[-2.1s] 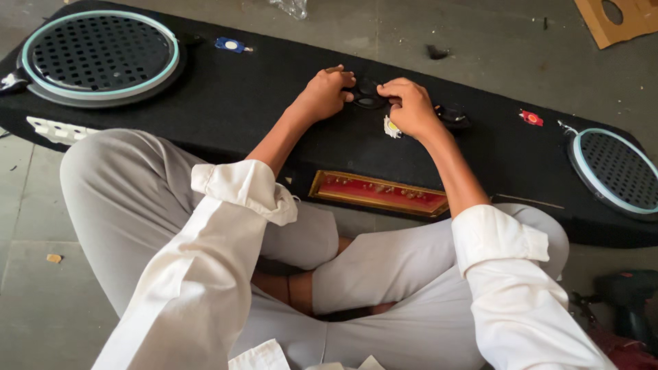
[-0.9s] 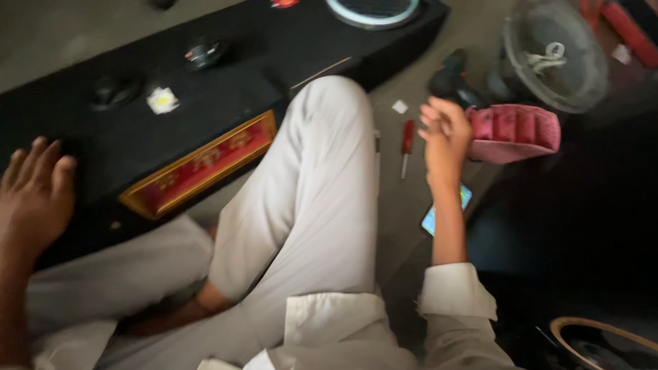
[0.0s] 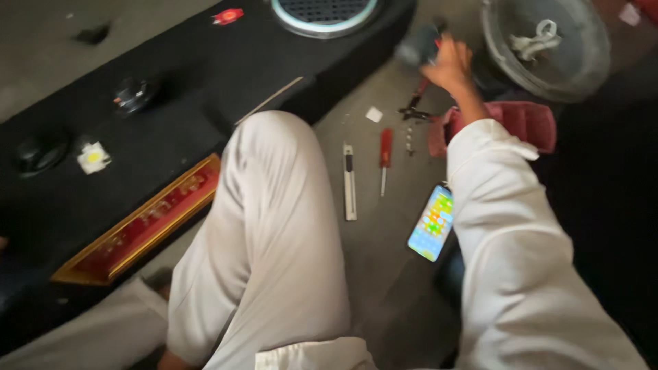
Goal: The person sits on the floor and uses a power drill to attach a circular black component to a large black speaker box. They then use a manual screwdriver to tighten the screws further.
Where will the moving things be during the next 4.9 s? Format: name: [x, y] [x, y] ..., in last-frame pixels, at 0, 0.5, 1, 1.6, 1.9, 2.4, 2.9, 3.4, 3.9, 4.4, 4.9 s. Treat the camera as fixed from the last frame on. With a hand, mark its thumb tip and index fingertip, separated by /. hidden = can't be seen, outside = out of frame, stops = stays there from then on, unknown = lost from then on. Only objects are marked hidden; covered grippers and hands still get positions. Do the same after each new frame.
blue cordless drill: [422, 46] [516, 74] [576, 209] [563, 196] [563, 197] [552, 208] [548, 206] [553, 203] [548, 201] [554, 202] [547, 199]
right hand: [423, 68]/[442, 42] [475, 76]/[487, 62] [527, 196]/[550, 187] [518, 187]/[540, 178] [513, 188]/[534, 179] [508, 200]/[519, 195] [509, 198]/[531, 195] [512, 193]/[537, 192] [509, 192]/[532, 190] [511, 191]/[529, 187] [504, 187]/[522, 183]

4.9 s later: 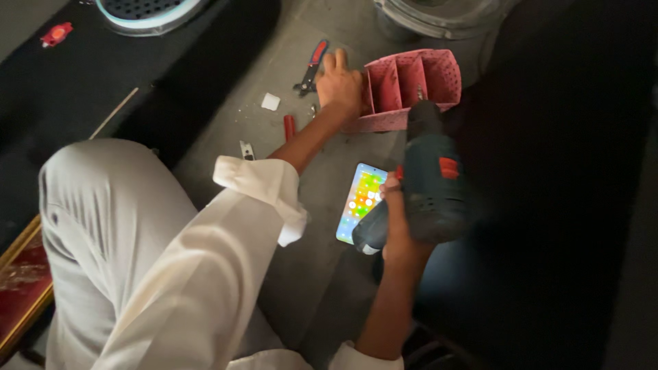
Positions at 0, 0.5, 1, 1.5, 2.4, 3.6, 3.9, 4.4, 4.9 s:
blue cordless drill: [430, 183] [422, 177] [360, 186] outside outside outside outside outside outside
left hand: [355, 97]/[352, 81] [348, 92]/[345, 84] [261, 38]/[263, 36] outside outside outside outside outside outside
right hand: [388, 178]/[405, 170] [381, 180]/[400, 167] [316, 203]/[329, 178] outside outside outside outside outside outside

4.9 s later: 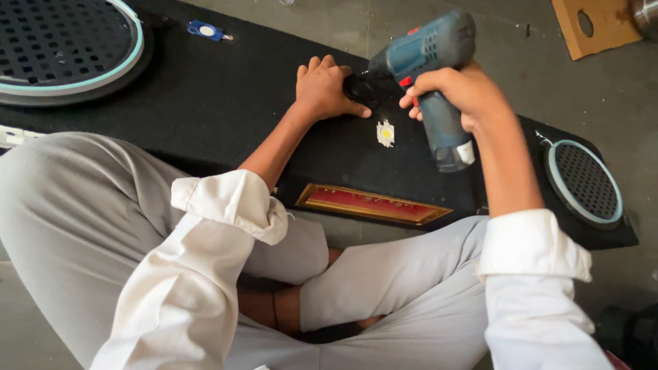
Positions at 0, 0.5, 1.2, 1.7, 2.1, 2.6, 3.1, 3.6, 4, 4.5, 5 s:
blue cordless drill: [430, 64] [419, 51] [420, 79] [426, 75] [430, 72] [431, 64] [427, 45] [423, 36] [421, 40] [381, 32] [415, 21]
left hand: [365, 120]/[347, 72] [368, 119]/[347, 77] [370, 117]/[345, 76] [369, 118]/[354, 71] [369, 118]/[354, 72] [371, 119]/[342, 74] [374, 121]/[345, 73] [375, 120]/[347, 71] [376, 118]/[346, 73] [373, 123]/[345, 84] [355, 51]/[331, 39]
right hand: [417, 89]/[409, 63] [409, 80]/[393, 51] [407, 105]/[403, 81] [414, 100]/[406, 79] [416, 97]/[409, 78] [418, 88]/[409, 75] [408, 57]/[412, 61] [408, 55]/[412, 56] [410, 60]/[415, 61] [419, 60]/[427, 63] [421, 63]/[433, 61]

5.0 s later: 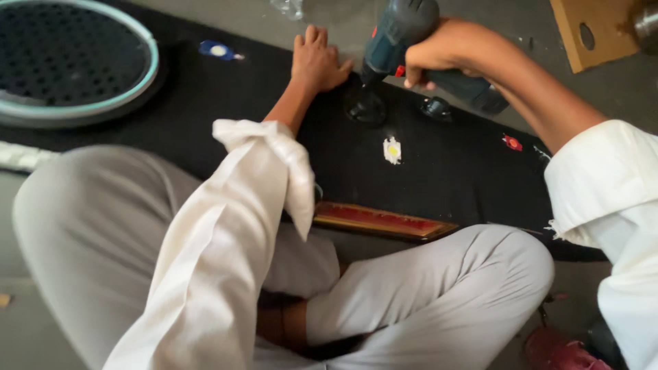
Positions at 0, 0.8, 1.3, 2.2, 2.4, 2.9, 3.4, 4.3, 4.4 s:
blue cordless drill: [411, 43] [412, 54] [413, 47] [418, 45] [406, 41] [399, 40] [401, 45] stops
left hand: [349, 66]/[325, 54] [363, 91]/[343, 73] [361, 116]/[344, 69] [324, 51]/[320, 46] [314, 27]/[305, 11] [378, 121]/[337, 79] [366, 121]/[340, 87] stops
right hand: [416, 82]/[427, 81] [419, 91]/[417, 90] [426, 85]/[430, 91] [423, 70]/[420, 72] [417, 73]/[420, 82] [408, 73]/[413, 79] [410, 72]/[416, 78] [411, 65]/[414, 67] [413, 67]/[415, 70]

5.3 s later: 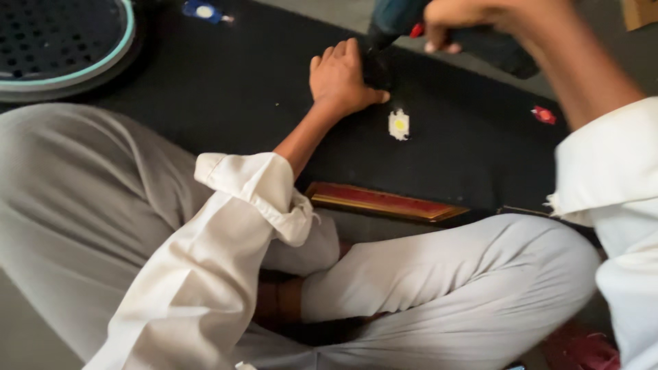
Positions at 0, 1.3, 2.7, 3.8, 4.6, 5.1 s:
blue cordless drill: [416, 21] [389, 10] [497, 83] [505, 79] stops
round black tweeter: [377, 72] [380, 72] [367, 3] outside outside [368, 65]
left hand: [384, 96]/[357, 49] [391, 94]/[357, 52] outside/[351, 11] outside/[339, 8] outside [359, 4]/outside
right hand: [445, 46]/[459, 50] [412, 37]/[435, 25] [458, 109]/[478, 58] [377, 39]/[373, 30] [380, 34]/[380, 29] [364, 46]/[365, 36]

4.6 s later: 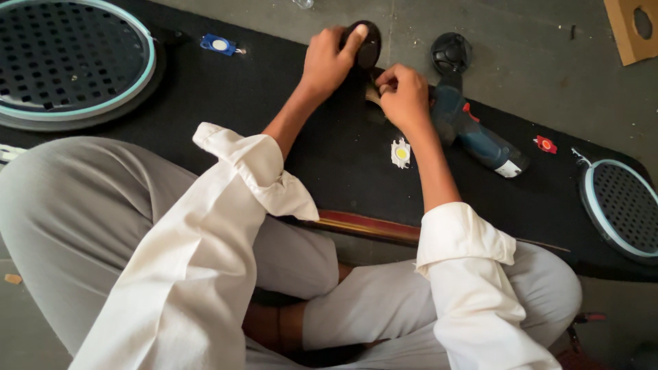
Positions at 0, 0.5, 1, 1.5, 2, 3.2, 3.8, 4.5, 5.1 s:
round black tweeter: [362, 44] [370, 107] [371, 108] [446, 89] [414, 98] [388, 95] [373, 79] [353, 71] [356, 90]
left hand: [368, 30]/[354, 41] [364, 56]/[356, 49] [367, 82]/[343, 62] [375, 85]/[360, 46] [363, 101]/[363, 100] [359, 53]/[352, 78] [358, 61]/[361, 67] [346, 25]/[373, 69] [362, 50]/[378, 80]
right hand: [383, 79]/[383, 75] [369, 89]/[370, 81] [377, 104]/[378, 82] [472, 87]/[479, 74] [432, 78]/[430, 70] [391, 75]/[388, 72] [397, 69]/[386, 63] [369, 44]/[375, 47] [367, 70]/[375, 67]

